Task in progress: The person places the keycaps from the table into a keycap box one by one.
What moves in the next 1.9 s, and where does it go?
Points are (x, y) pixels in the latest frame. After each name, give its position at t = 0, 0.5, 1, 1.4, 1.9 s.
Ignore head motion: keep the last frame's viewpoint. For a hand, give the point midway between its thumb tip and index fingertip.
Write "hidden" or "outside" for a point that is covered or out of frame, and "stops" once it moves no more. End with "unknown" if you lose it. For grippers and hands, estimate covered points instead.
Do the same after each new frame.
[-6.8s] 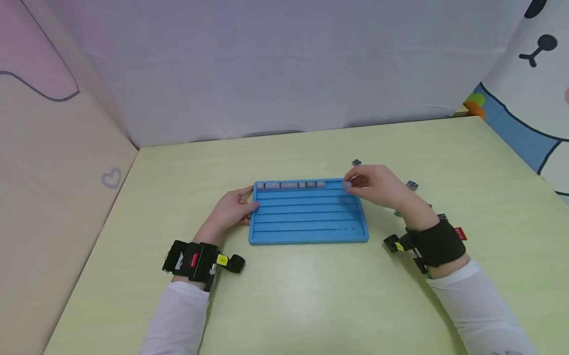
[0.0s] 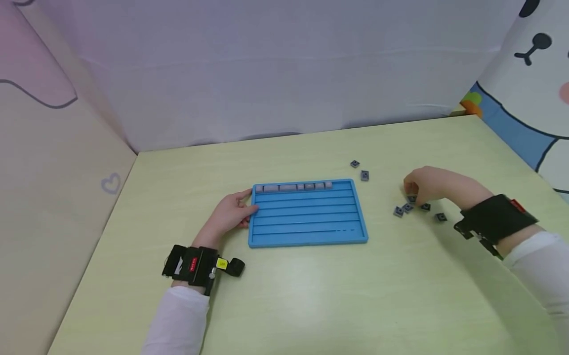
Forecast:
gray keycap: (412, 198) (409, 194) (393, 180) (374, 176) hidden
right hand: (412, 200) (410, 198) (390, 185) (371, 178) unknown

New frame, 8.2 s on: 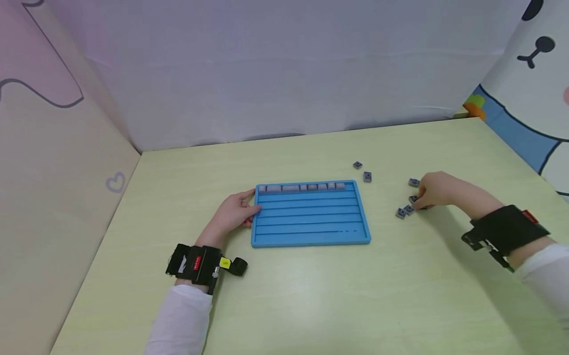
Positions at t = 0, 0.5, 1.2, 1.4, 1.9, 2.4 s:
gray keycap: hidden hidden (386, 176) (380, 176) (372, 180) (364, 177)
right hand: (418, 206) (411, 198) (380, 176) (376, 177) (368, 182) (361, 180)

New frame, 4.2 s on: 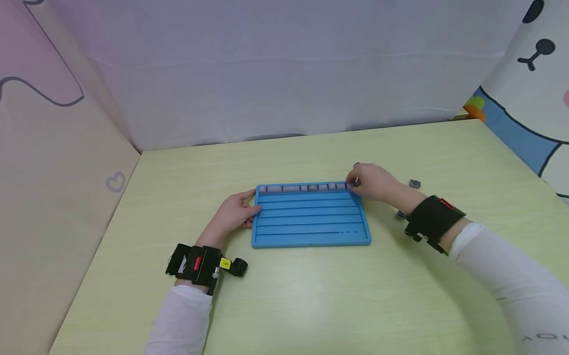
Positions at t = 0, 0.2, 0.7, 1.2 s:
right hand: (349, 186) (349, 186) (349, 184) (368, 177)

